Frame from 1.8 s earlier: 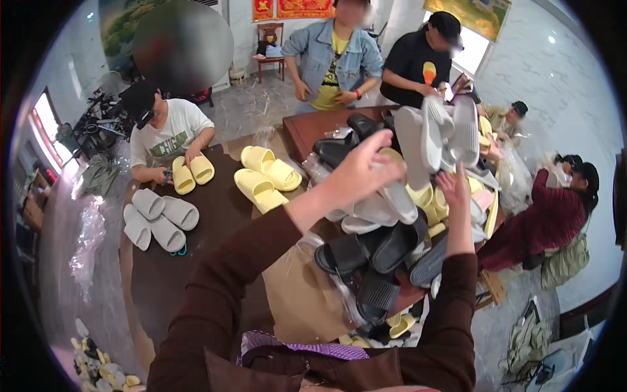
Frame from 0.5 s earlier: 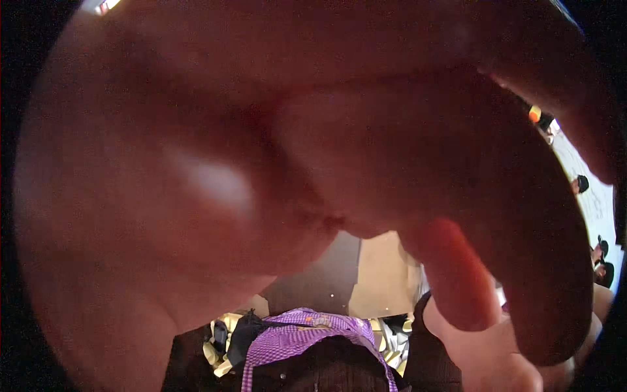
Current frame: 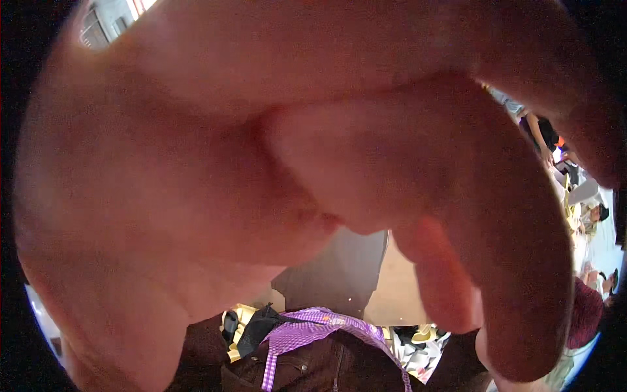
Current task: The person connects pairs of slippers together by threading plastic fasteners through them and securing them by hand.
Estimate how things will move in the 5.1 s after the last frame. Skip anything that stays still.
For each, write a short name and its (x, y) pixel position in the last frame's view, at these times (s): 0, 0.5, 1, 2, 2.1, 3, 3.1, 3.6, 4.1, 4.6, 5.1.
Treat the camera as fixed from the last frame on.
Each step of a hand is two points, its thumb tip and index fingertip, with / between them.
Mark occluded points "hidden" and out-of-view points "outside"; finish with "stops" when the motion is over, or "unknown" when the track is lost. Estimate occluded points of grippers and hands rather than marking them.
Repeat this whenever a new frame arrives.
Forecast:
light gray slipper: (302, 151) (302, 151) (302, 151) (302, 151) (302, 151) (299, 147) (301, 150) (347, 224) (347, 233) (347, 241) (345, 250)
light gray slipper: (326, 138) (326, 138) (326, 138) (326, 138) (326, 138) (326, 138) (326, 138) (372, 191) (364, 196) (364, 196) (366, 219)
left hand: (187, 158)/outside (172, 158)/(204, 30) (314, 195)/(313, 190) (338, 231)/(342, 227) (339, 231)/(342, 227) (308, 165)/(306, 166) (308, 169)/(305, 169) (343, 260)/(341, 254) (333, 275)/(333, 262) (344, 258)/(340, 246) (348, 263)/(341, 257)
right hand: (507, 391)/(514, 386) (400, 259)/(390, 259) (374, 265)/(372, 262) (387, 242)/(388, 238) (389, 237)/(388, 234) (387, 237)/(386, 233) (387, 236)/(386, 232) (389, 235)/(387, 230) (378, 245)/(379, 239) (375, 216)/(373, 216) (385, 240)/(384, 240)

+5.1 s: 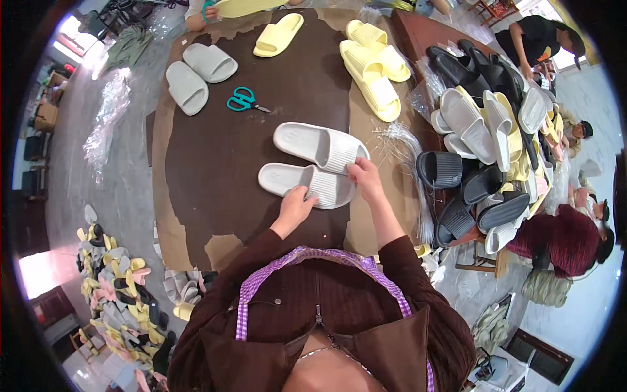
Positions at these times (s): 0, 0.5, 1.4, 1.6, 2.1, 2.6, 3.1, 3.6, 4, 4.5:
light gray slipper: (307, 185) (317, 179) (369, 189) stops
light gray slipper: (321, 148) (333, 148) (339, 149) stops
yellow slipper: hidden hidden (359, 61) (347, 63) (305, 139) (281, 171) (303, 168) (290, 179) (267, 191) (293, 189)
yellow slipper: hidden hidden (389, 97) (387, 93) (297, 184) (308, 207) (346, 173) (340, 189) (354, 211) (335, 193)
left hand: (315, 198)/(306, 193) (295, 192)/(292, 180) (271, 175)/(270, 169) (272, 175)/(272, 169) (259, 162)/(259, 157) (254, 151)/(259, 148) (282, 172)/(289, 170) (262, 179)/(267, 176) (233, 160)/(239, 154) (277, 184)/(271, 171)
right hand: (349, 165)/(348, 164) (363, 173)/(369, 162) (360, 74)/(365, 68) (354, 69)/(356, 69) (319, 173)/(320, 171) (330, 182)/(328, 168) (369, 195)/(369, 188) (368, 189)/(366, 181) (378, 180)/(374, 173) (393, 204)/(393, 200)

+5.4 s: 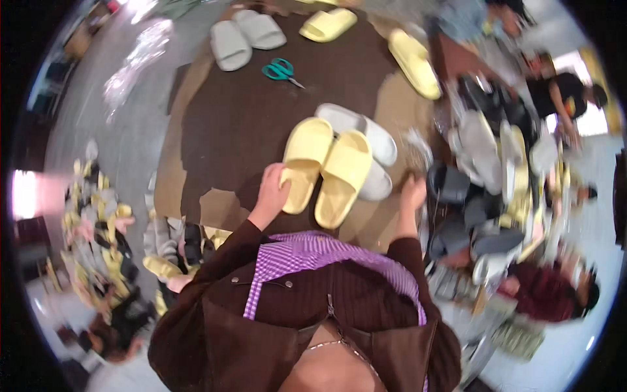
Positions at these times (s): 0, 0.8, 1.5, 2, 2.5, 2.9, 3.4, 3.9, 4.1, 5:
thin clear plastic fastener: hidden hidden (417, 175) (359, 193) (338, 196) (312, 219) (310, 228) (313, 221) (319, 206) (344, 168)
left hand: (286, 179)/(284, 164) (305, 174)/(305, 161) (320, 179)/(321, 168) (357, 188)/(360, 186) (325, 192)/(323, 192) (298, 207)/(297, 205) (295, 225)/(293, 224) (300, 226)/(294, 223) (309, 215)/(301, 213) (334, 198)/(329, 203)
right hand: (412, 174)/(415, 176) (409, 184)/(412, 181) (418, 180)/(419, 180) (367, 194)/(369, 191) (355, 197)/(356, 193) (335, 210)/(334, 206) (331, 220)/(330, 217) (332, 211)/(330, 207) (334, 201)/(331, 194) (358, 146)/(359, 145)

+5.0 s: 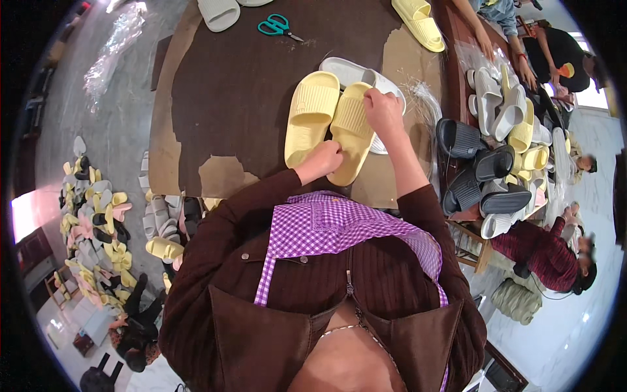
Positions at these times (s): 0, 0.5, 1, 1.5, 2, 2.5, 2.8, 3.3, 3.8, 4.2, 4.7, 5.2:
thin clear plastic fastener: (353, 122) (350, 125) (343, 108) (324, 115) (313, 124) (342, 115) (339, 124) (338, 128) (345, 92) (332, 80) (318, 67) (324, 66)
left hand: (344, 153)/(337, 159) (346, 148)/(340, 149) (327, 134)/(325, 136) (311, 131)/(315, 128) (299, 136)/(300, 133) (326, 133)/(321, 142) (326, 149)/(318, 155) (323, 155)/(313, 160) (323, 116)/(322, 122) (324, 112)/(323, 118) (318, 114)/(316, 120) (309, 120)/(314, 122)
right hand: (368, 98)/(369, 97) (357, 97)/(360, 101) (356, 92)/(357, 88) (354, 94)/(357, 90) (353, 97)/(357, 90) (358, 95)/(364, 89) (353, 100)/(359, 94) (354, 103)/(358, 96) (354, 86)/(361, 75) (326, 77)/(326, 75) (305, 84)/(306, 82) (324, 75)/(322, 75)

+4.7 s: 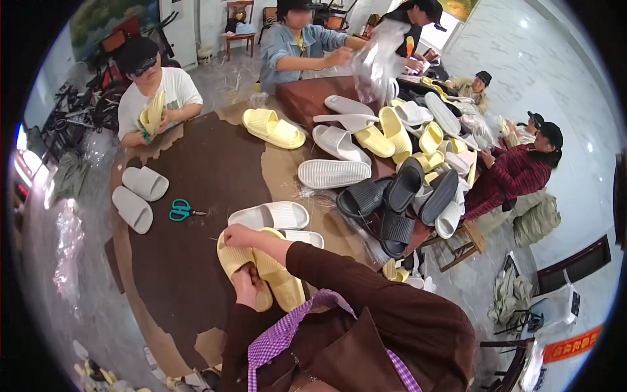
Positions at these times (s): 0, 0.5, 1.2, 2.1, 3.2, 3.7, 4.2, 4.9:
yellow slipper: (241, 267) (242, 264) (252, 288) stops
thin clear plastic fastener: (227, 226) (230, 224) (239, 240) (241, 245) stops
left hand: (251, 262)/(251, 268) (246, 271)/(250, 271) (243, 249)/(246, 246) (237, 247)/(239, 247) unknown
right hand: (228, 244)/(228, 242) (234, 231)/(233, 231) (245, 247)/(244, 248) (249, 246)/(248, 245) (250, 247)/(249, 247) (250, 248)/(249, 247) (256, 242)/(254, 241) (255, 244)/(253, 243)

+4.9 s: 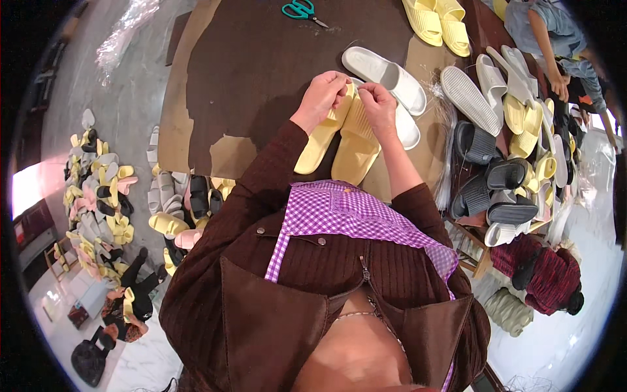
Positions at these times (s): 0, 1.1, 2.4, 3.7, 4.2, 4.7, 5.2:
yellow slipper: (325, 132) (325, 132) (325, 132) (325, 132) (328, 122) (551, 145) hidden
yellow slipper: (358, 138) (358, 138) (358, 138) (358, 138) (364, 142) (577, 145) hidden
left hand: (344, 78)/(348, 85) (346, 80)/(349, 84) (346, 85)/(348, 85) (298, 92)/(293, 79) (307, 105)/(307, 94) (341, 53)/(351, 38) unknown
right hand: (362, 91)/(360, 89) (361, 91)/(359, 88) (354, 96)/(353, 95) (340, 101)/(344, 93) (347, 121)/(348, 108) (560, 167)/(563, 168) (402, 148)/(402, 143)

